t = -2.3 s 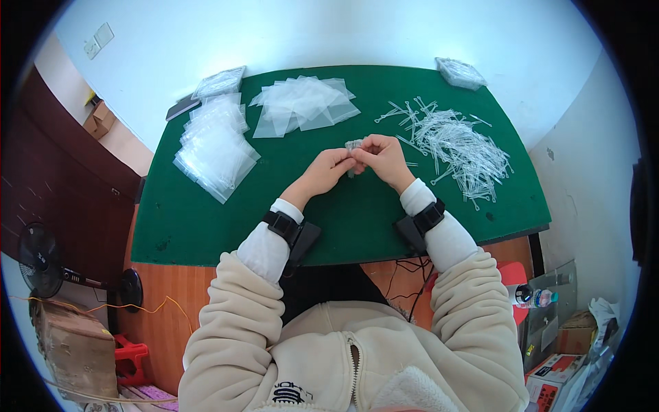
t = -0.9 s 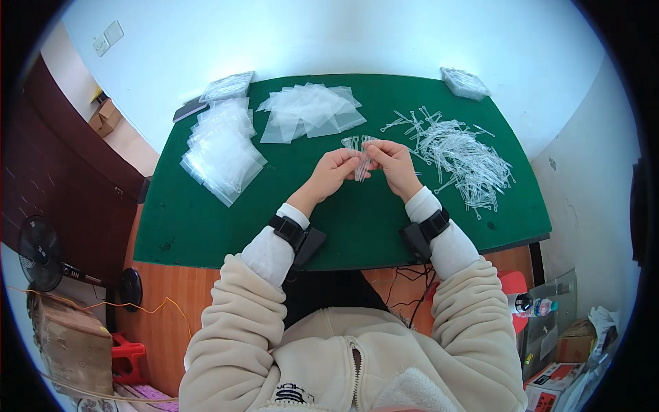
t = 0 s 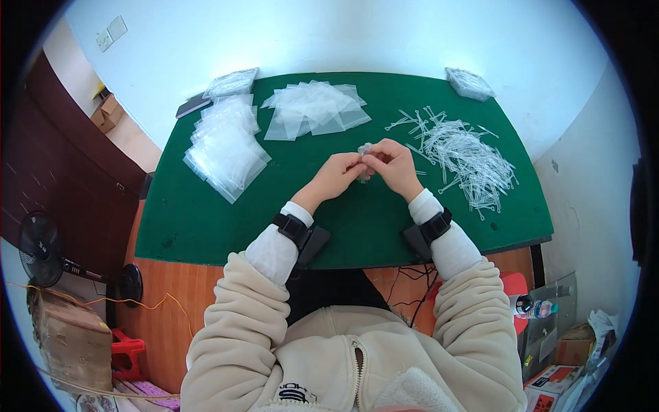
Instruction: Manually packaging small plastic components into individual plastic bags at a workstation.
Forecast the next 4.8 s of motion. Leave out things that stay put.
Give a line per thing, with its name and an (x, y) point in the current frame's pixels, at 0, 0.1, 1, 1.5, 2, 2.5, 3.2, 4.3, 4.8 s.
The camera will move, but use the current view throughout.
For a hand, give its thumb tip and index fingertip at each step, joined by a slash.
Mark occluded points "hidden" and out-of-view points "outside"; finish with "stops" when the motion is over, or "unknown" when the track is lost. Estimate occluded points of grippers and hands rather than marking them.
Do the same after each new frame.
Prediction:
bunch of clear plastic sticks: (364, 162) (365, 162) (364, 159) (348, 149) (325, 140) (311, 135) (326, 142) (352, 160) (362, 177)
clear zip bag: (351, 113) (351, 113) (351, 113) (351, 113) (358, 129) (338, 181) (348, 155) (359, 182) (366, 189)
left hand: (365, 165)/(371, 166) (364, 166)/(368, 168) (365, 171)/(363, 170) (353, 153)/(357, 152) (327, 134)/(335, 134) (310, 128)/(317, 129) (328, 137)/(335, 136) (353, 154)/(360, 159) (361, 170)/(362, 169)
right hand: (368, 156)/(368, 154) (367, 158)/(367, 157) (362, 164)/(363, 160) (364, 134)/(360, 127) (359, 136)/(364, 137) (342, 191)/(330, 163) (343, 167)/(349, 131) (354, 144)/(359, 137) (358, 149)/(366, 157)

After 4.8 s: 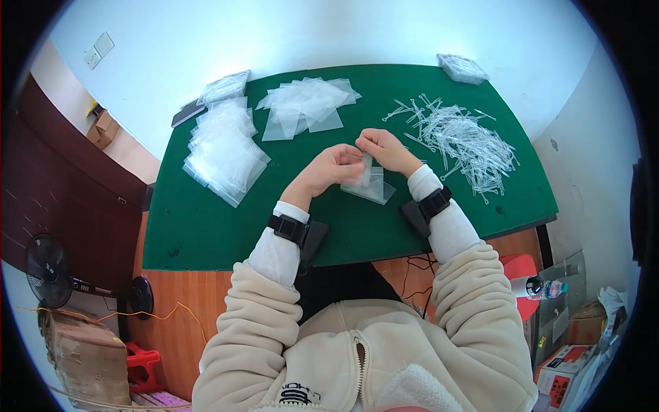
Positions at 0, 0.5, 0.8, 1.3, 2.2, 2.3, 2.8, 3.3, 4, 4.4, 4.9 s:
bunch of clear plastic sticks: (364, 171) (357, 165) (345, 150) (343, 145) (340, 134) (341, 134) (344, 138) (356, 177) (360, 172) (358, 177) (362, 170)
clear zip bag: (369, 182) (360, 169) (352, 153) (345, 144) (339, 131) (341, 126) (344, 137) (359, 177) (363, 164) (362, 171) (365, 165)
left hand: (362, 164)/(362, 162) (355, 159)/(350, 154) (344, 141)/(339, 137) (326, 131)/(324, 133) (319, 129)/(308, 120) (310, 125)/(300, 116) (323, 129)/(325, 132) (350, 158)/(349, 161) (343, 148)/(340, 148) (347, 150)/(345, 150) (339, 147)/(338, 147)
right hand: (357, 143)/(365, 150) (359, 137)/(357, 141) (375, 122)/(362, 125) (361, 134)/(360, 141) (363, 135)/(362, 126) (363, 135)/(361, 130) (363, 134)/(361, 139) (356, 143)/(356, 149) (362, 135)/(361, 139) (354, 143)/(354, 146) (363, 134)/(364, 138)

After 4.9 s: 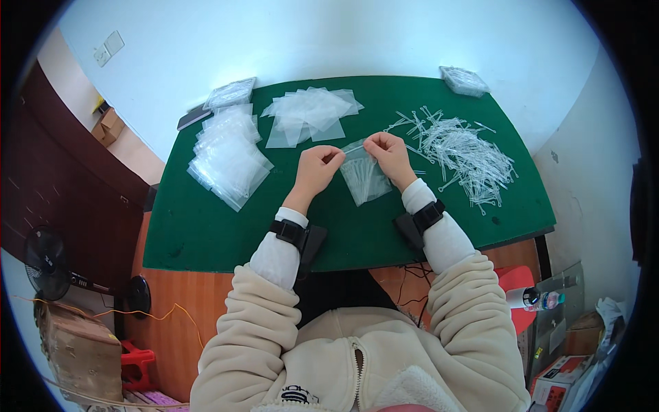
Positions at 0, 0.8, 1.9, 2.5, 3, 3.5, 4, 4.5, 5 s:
bunch of clear plastic sticks: (362, 179) (354, 185) (362, 185) (355, 191) (348, 162) (365, 151) (360, 158) (348, 157) (369, 189)
clear zip bag: (366, 174) (359, 183) (367, 180) (359, 188) (347, 158) (363, 149) (359, 156) (348, 157) (369, 190)
left hand: (341, 156)/(340, 156) (344, 160)/(341, 159) (344, 166)/(342, 164) (348, 166)/(344, 165) (331, 145)/(332, 146) (336, 149)/(335, 136) (342, 151)/(342, 146) (328, 142)/(331, 146) (358, 167)/(357, 174)
right hand: (365, 144)/(365, 148) (360, 157)/(363, 157) (364, 154)/(366, 154) (357, 158)/(358, 156) (361, 152)/(363, 157) (378, 136)/(377, 142) (377, 133)/(377, 134) (370, 144)/(370, 149) (359, 156)/(362, 160)

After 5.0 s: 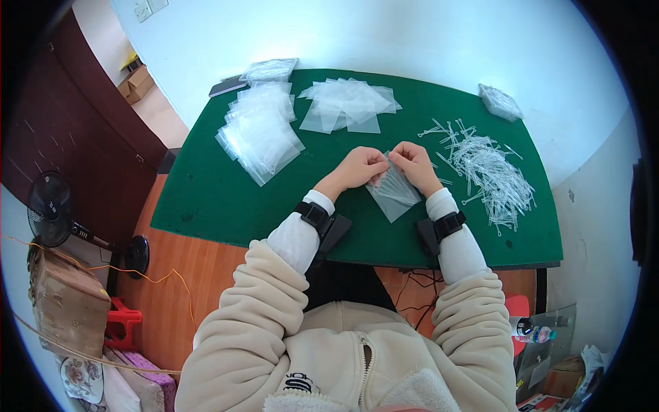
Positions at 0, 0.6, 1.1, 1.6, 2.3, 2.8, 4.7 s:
bunch of clear plastic sticks: (394, 188) (393, 182) (392, 189) (395, 189) (382, 161) (266, 152) hidden
clear zip bag: (394, 190) (392, 178) (394, 186) (394, 184) (380, 162) (266, 152) (266, 153)
left hand: (388, 165)/(385, 172) (379, 157)/(377, 160) (377, 161)/(376, 159) (378, 165)/(375, 162) (363, 161)/(361, 163) (259, 154)/(254, 155) (482, 356)/(478, 336)
right hand: (391, 155)/(392, 159) (394, 149)/(394, 151) (388, 159)/(388, 157) (393, 157)/(395, 155) (401, 145)/(401, 151) (393, 148)/(392, 153) (417, 151)/(424, 141)

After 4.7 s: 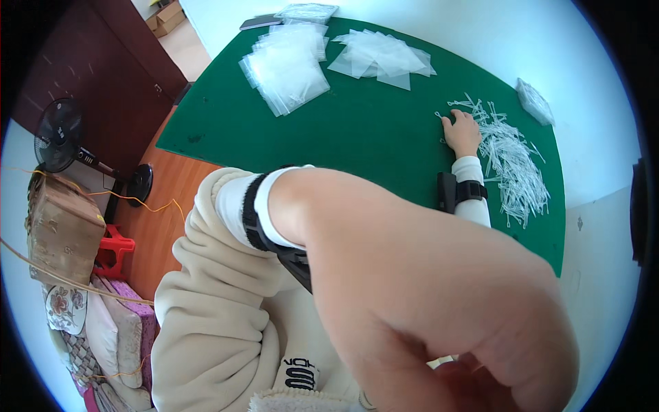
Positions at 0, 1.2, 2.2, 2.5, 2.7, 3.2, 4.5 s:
bunch of clear plastic sticks: hidden (423, 100) (392, 92) (387, 81) (388, 91) (416, 113) (398, 97)
left hand: (498, 327)/(494, 302) (412, 100)/(407, 90) (395, 88)/(403, 92) (388, 79)/(396, 82) (393, 84)/(399, 91) (415, 110)/(417, 123) (401, 94)/(408, 100)
right hand: (444, 119)/(453, 112) (426, 107)/(425, 100) (482, 139)/(481, 140) (465, 120)/(465, 122) (409, 122)/(412, 120) (423, 110)/(428, 97) (439, 123)/(440, 122)

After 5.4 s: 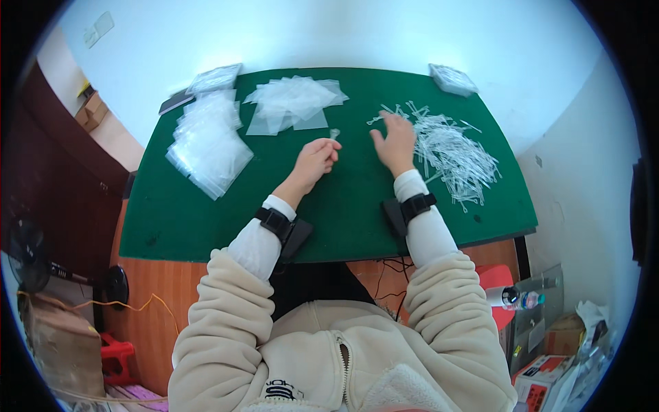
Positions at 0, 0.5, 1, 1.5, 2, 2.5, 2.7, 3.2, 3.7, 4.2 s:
bunch of clear plastic sticks: (332, 142) (333, 141) (334, 142) (330, 139) (332, 140) (345, 147) (347, 146) (345, 145) (316, 133) (318, 134)
left hand: (336, 145)/(343, 151) (334, 143)/(341, 148) (334, 144)/(341, 149) (330, 140)/(338, 144) (332, 141)/(341, 147) (343, 148)/(352, 154) (344, 149)/(352, 155) (342, 149)/(350, 155) (317, 133)/(326, 137) (319, 133)/(329, 135)
right hand: (375, 131)/(382, 119) (395, 141)/(409, 136) (383, 145)/(379, 141) (365, 147)/(358, 126) (359, 142)/(355, 123) (357, 140)/(355, 133) (355, 141)/(354, 133) (359, 140)/(358, 136) (397, 148)/(393, 148) (395, 147)/(395, 146)

